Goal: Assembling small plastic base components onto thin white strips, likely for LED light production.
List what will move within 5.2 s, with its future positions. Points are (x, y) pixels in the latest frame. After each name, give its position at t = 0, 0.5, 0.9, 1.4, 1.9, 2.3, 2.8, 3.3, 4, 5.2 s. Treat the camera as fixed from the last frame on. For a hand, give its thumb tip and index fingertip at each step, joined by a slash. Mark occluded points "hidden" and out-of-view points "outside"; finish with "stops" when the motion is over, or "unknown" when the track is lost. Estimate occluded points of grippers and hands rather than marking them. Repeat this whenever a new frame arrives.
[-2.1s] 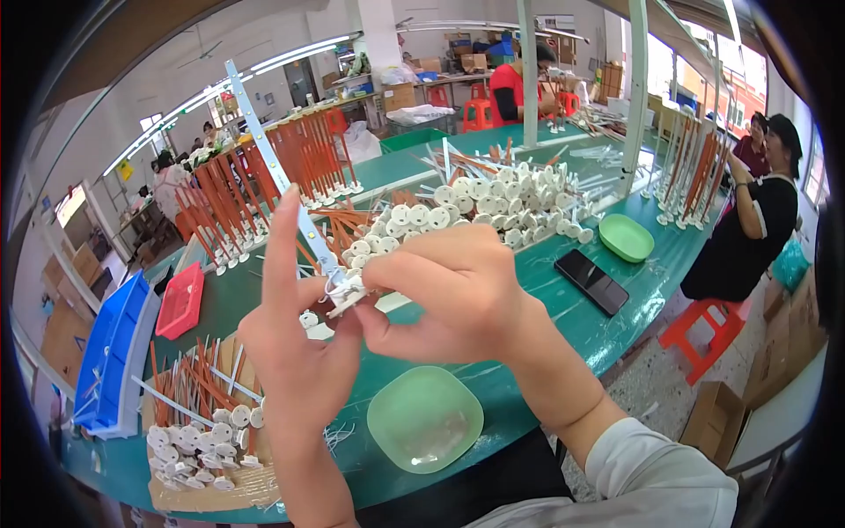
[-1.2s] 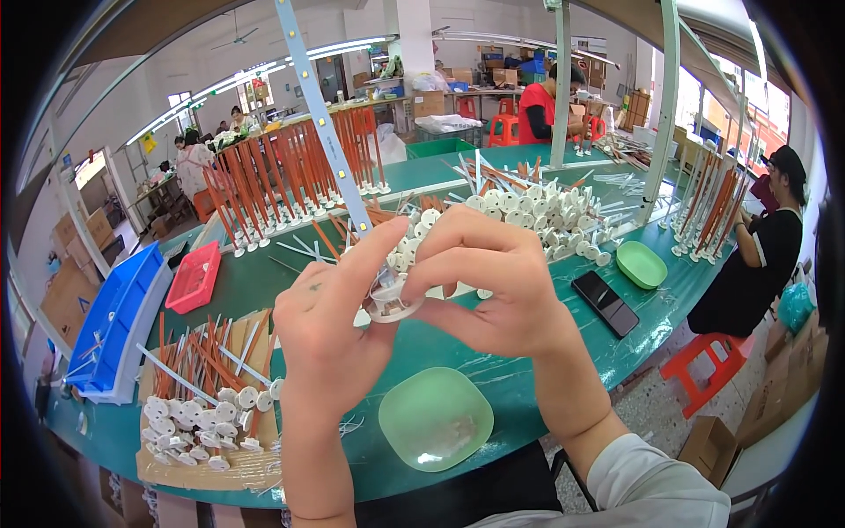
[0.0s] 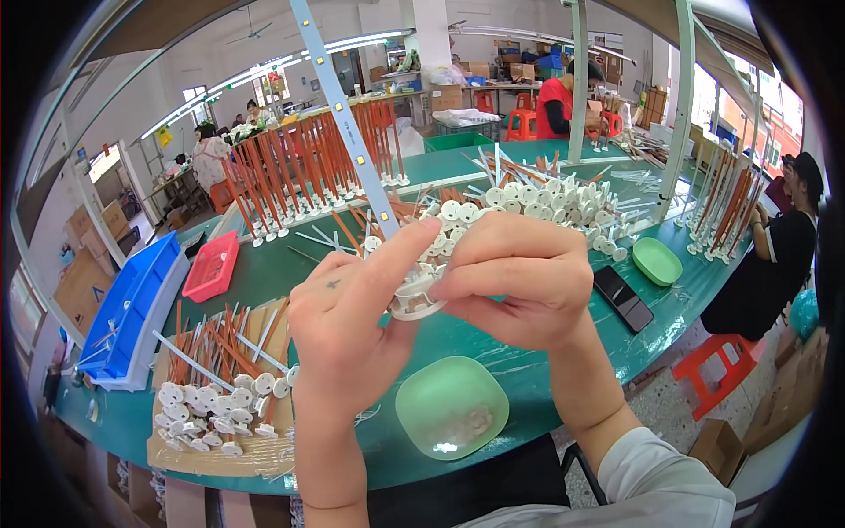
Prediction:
LED strip with round white base: (362, 161) (372, 160) (371, 165) (385, 142) (417, 149) (484, 177) (495, 185) (492, 197) (393, 167) hidden
left hand: (416, 289)/(433, 223) (432, 301)/(441, 231) (434, 304)/(436, 238) (420, 300)/(408, 269) (402, 298)/(401, 271) (415, 318)/(413, 291) (415, 309)/(401, 284) (397, 315)/(394, 282) (389, 258)/(383, 233) (441, 259)/(423, 199)
right hand: (438, 292)/(445, 284) (441, 314)/(444, 298) (436, 313)/(441, 295) (456, 287)/(464, 271) (464, 296)/(465, 275) (474, 304)/(477, 291) (478, 288)/(482, 283) (466, 306)/(458, 304) (440, 251)/(449, 232) (437, 249)/(426, 220)

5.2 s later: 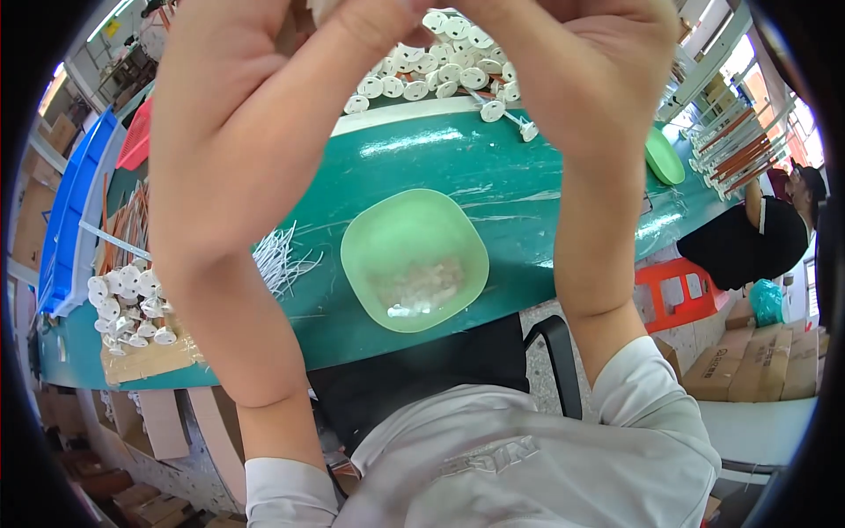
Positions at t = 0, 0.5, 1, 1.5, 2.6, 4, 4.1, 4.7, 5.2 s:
LED strip with round white base: hidden (282, 140) (287, 161) (308, 168) (309, 181) (339, 197) (339, 195) (317, 204) (265, 171)
left hand: outside (358, 151)/(358, 136) (351, 203)/(349, 175) (382, 214)/(375, 195) (383, 214)/(372, 212) (368, 208)/(353, 140) (367, 209)/(353, 140) (368, 225)/(358, 163) (359, 208)/(368, 165)
right hand: outside (438, 280)/(419, 270) (418, 245)/(414, 238) (392, 199)/(386, 202) (402, 196)/(404, 188) (401, 202)/(401, 194) (400, 203)/(400, 196) (388, 219)/(390, 212) (400, 211)/(401, 206)

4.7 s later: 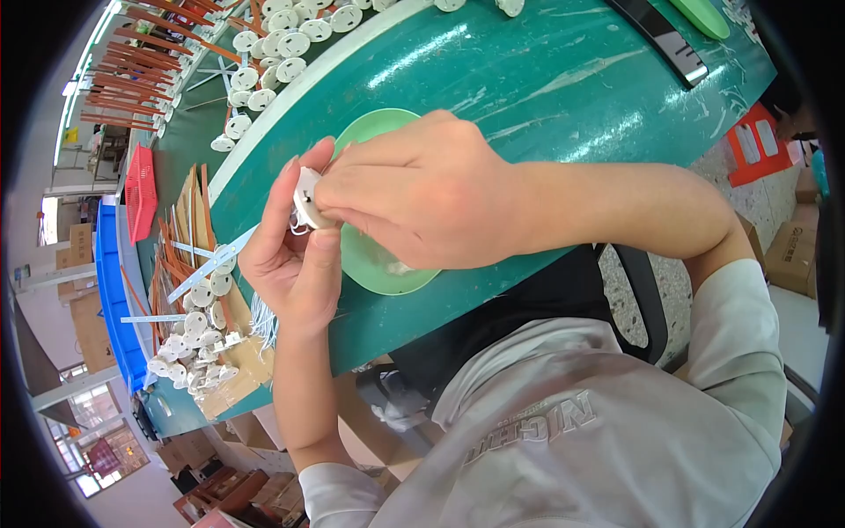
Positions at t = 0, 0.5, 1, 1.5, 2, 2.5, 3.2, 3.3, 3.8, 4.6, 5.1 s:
LED strip with round white base: (251, 240) (202, 223) hidden hidden hidden hidden hidden hidden hidden hidden hidden
LED strip with round white base: hidden hidden hidden hidden (193, 148) (164, 102) (228, 177) (238, 177) (242, 164) (213, 181) (221, 180)
left hand: (328, 223)/(289, 153) (311, 206)/(302, 148) (186, 303)/(173, 287) (226, 139)/(210, 133) (181, 198)/(175, 189) (163, 238)/(168, 196) (310, 232)/(306, 137) (315, 230)/(311, 136) (306, 214)/(315, 139) (271, 178)/(281, 138) (281, 185)/(293, 141)
right hand: (341, 211)/(334, 206) (355, 191)/(350, 188) (363, 205)/(362, 201) (371, 208)/(377, 203) (368, 212)/(376, 205) (362, 203)/(364, 190) (351, 189)/(339, 161) (352, 186)/(338, 163) (350, 168)/(339, 157) (417, 215)/(412, 208) (390, 211)/(389, 203)

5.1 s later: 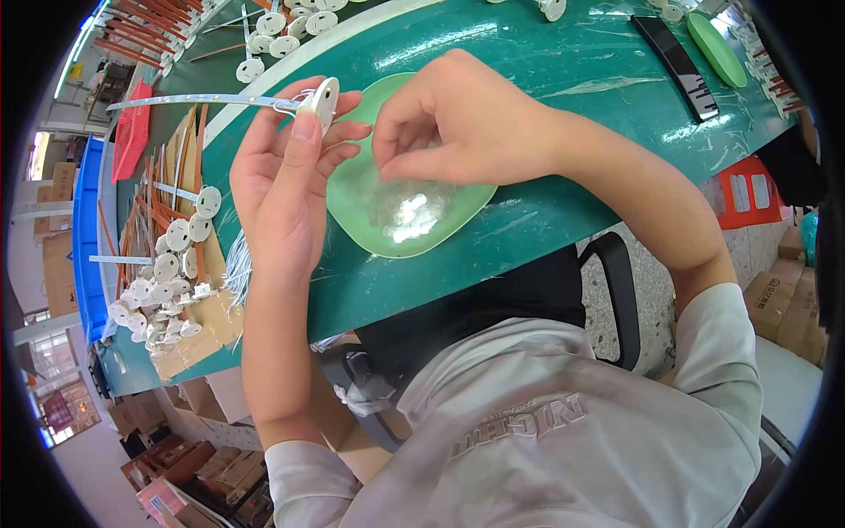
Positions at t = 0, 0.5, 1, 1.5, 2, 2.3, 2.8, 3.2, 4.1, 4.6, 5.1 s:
LED strip with round white base: (238, 99) (237, 100) (244, 100) (243, 100) (242, 106) (244, 107) (245, 105) (253, 158) (257, 184) (248, 180) (249, 179)
small clear plastic piece: (379, 176) (368, 144) (373, 131) (369, 122) (358, 112) (353, 109) (354, 98) (346, 111) (354, 93) (348, 111) (345, 131)
left hand: (302, 114)/(320, 79) (297, 113)/(314, 81) (310, 114)/(323, 87) (315, 114)/(328, 86) (277, 112)/(307, 85) (258, 117)/(297, 85) (282, 116)/(310, 85) (289, 134)/(306, 78) (355, 175)/(337, 91) (314, 154)/(302, 83) (318, 159)/(298, 88)
right hand: (404, 169)/(404, 162) (391, 141)/(384, 131) (385, 131)/(392, 102) (385, 124)/(388, 99) (378, 117)/(377, 107) (376, 114)/(371, 104) (382, 93)/(378, 83) (372, 110)/(369, 99) (374, 92)/(376, 88) (377, 107)/(374, 97) (375, 132)/(370, 123)

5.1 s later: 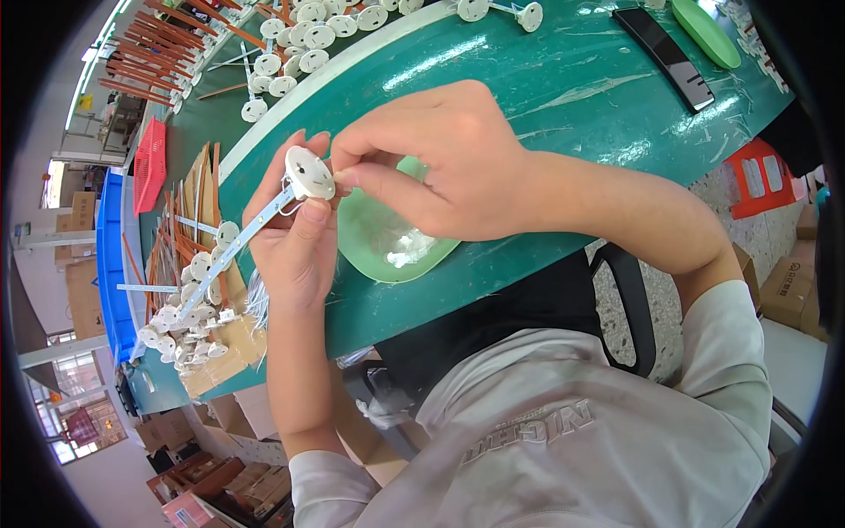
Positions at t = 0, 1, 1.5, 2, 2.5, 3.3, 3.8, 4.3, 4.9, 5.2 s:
LED strip with round white base: (257, 222) (249, 229) (179, 208) hidden hidden hidden hidden hidden hidden hidden
LED strip with round white base: (251, 92) (251, 92) (251, 92) (251, 92) (251, 92) (304, 127) (295, 120) (296, 146) (293, 151) (294, 138)
left hand: (313, 203)/(293, 134) (321, 213)/(306, 137) (293, 177)/(279, 150) (163, 305)/(158, 316) (221, 137)/(196, 139) (313, 127)/(294, 107) (265, 160)/(278, 120) (317, 186)/(340, 140) (319, 193)/(330, 146) (351, 197)/(343, 149)
right hand: (358, 175)/(351, 169) (353, 181)/(344, 180) (365, 158)/(334, 124) (378, 168)/(343, 125) (380, 168)/(401, 151) (368, 155)/(365, 133) (356, 152)/(349, 132) (383, 134)/(358, 134) (377, 169)/(355, 160) (373, 178)/(360, 168)

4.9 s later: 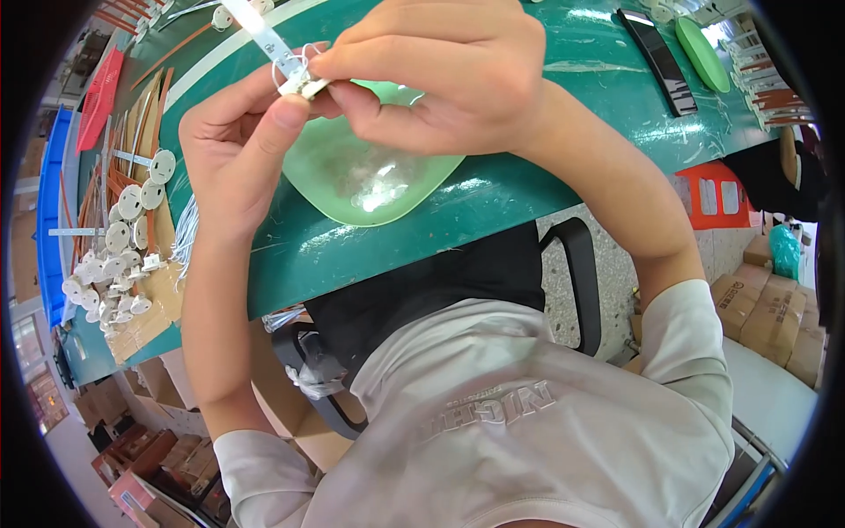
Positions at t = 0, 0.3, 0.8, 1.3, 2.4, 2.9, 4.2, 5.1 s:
LED strip with round white base: (264, 37) (264, 32) (209, 25) (234, 20) (216, 25) (215, 27) (216, 73) (143, 38)
left hand: (278, 100)/(303, 51) (313, 113)/(315, 59) (278, 55)/(280, 39) (303, 63)/(306, 43) (239, 51)/(283, 33) (205, 53)/(266, 32) (244, 68)/(287, 40) (246, 51)/(255, 41)
right hand: (357, 75)/(338, 53) (344, 93)/(336, 74) (375, 118)/(366, 105) (387, 133)/(378, 122) (345, 68)/(339, 56) (339, 67)/(335, 55) (332, 81)/(327, 74) (339, 58)/(332, 44)

